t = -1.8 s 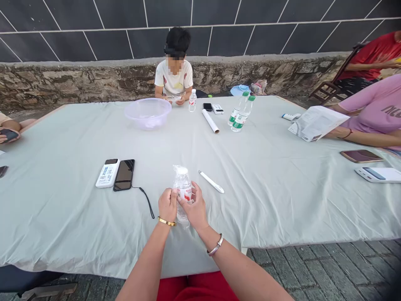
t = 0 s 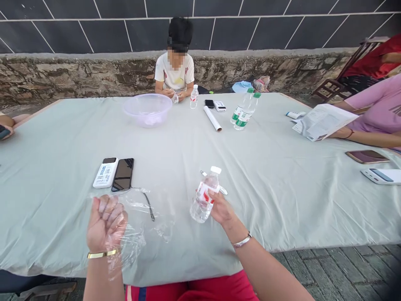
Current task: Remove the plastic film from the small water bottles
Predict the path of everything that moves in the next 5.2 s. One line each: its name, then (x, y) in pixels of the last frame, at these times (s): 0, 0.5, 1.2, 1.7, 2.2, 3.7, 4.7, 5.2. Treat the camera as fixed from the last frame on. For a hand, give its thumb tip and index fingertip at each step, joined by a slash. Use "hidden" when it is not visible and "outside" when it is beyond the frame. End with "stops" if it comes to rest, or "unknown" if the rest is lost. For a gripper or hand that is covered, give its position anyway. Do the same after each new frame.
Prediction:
small water bottle with red label: (205, 196) (196, 162) (196, 163) (196, 163) (196, 163) (196, 163) (198, 116) (197, 118)
clear plastic film: (132, 224) (152, 220) (159, 241) (183, 213) (166, 197) (153, 184) (152, 161) (150, 109)
left hand: (100, 199)/(99, 215) (150, 193)/(148, 209) (152, 193)/(145, 209) (174, 225)/(172, 199) (161, 185)/(162, 186) (156, 177)/(152, 179) (153, 155)/(152, 159) (146, 100)/(147, 105)
right hand: (205, 189)/(201, 184) (188, 167)/(202, 155) (198, 271)/(179, 255) (196, 222)/(203, 225) (179, 222)/(182, 220) (200, 182)/(207, 174) (194, 124)/(203, 120) (190, 137)/(197, 133)

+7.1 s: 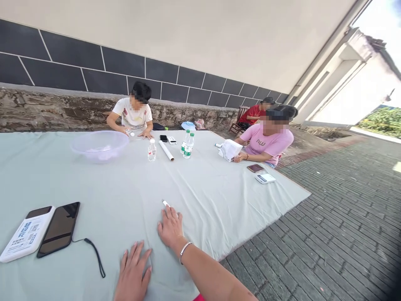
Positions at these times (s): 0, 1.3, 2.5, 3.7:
left hand: (146, 265)/(150, 251) (88, 285)/(74, 272) (88, 285)/(74, 271) unknown

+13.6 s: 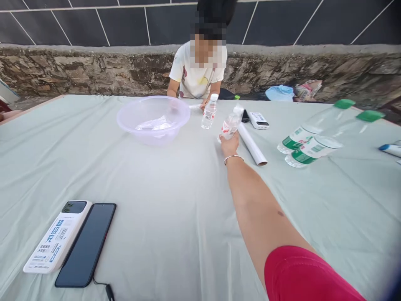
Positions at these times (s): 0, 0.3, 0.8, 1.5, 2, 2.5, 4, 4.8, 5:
small water bottle with red label: (231, 125) (229, 192) hidden hidden hidden hidden outside outside hidden
clear plastic film: (231, 125) (229, 192) hidden hidden hidden hidden outside outside hidden
white pen-shaped cutter: (280, 267) (280, 267) (280, 267) (280, 267) (259, 263) (206, 280) outside outside outside
right hand: (220, 135)/(229, 129) (215, 199)/(223, 187) outside outside outside outside outside outside outside

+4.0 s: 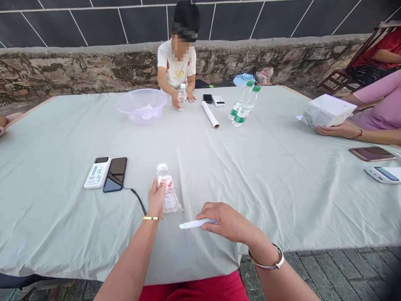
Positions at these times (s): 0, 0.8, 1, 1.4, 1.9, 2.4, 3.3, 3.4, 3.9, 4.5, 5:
small water bottle with red label: (167, 189) (177, 188) (180, 190) (181, 190) (186, 187) (193, 184) (182, 188) (181, 190) (176, 197) (177, 199) (174, 196)
clear plastic film: (169, 192) (177, 188) (180, 190) (181, 188) (186, 189) (191, 185) (182, 185) (181, 186) (173, 189) (167, 180) (163, 183)
white pen-shaped cutter: (198, 223) (213, 179) stops
left hand: (164, 179)/(163, 176) (170, 183)/(169, 177) (170, 186)/(168, 181) (171, 186)/(177, 180) (171, 193)/(177, 197) (171, 202)/(170, 216) (183, 201)/(178, 189) (179, 198)/(176, 189) (157, 177)/(154, 185) (151, 174)/(151, 178) (165, 186)/(164, 181)
right hand: (202, 222)/(194, 221) (175, 190)/(176, 186) (181, 189)/(178, 185) (184, 189)/(178, 186) (190, 187)/(185, 185) (198, 182)/(188, 181) (189, 184)/(180, 181) (189, 185)/(180, 181) (183, 192)/(174, 182) (183, 193)/(174, 183) (175, 198)/(177, 183)

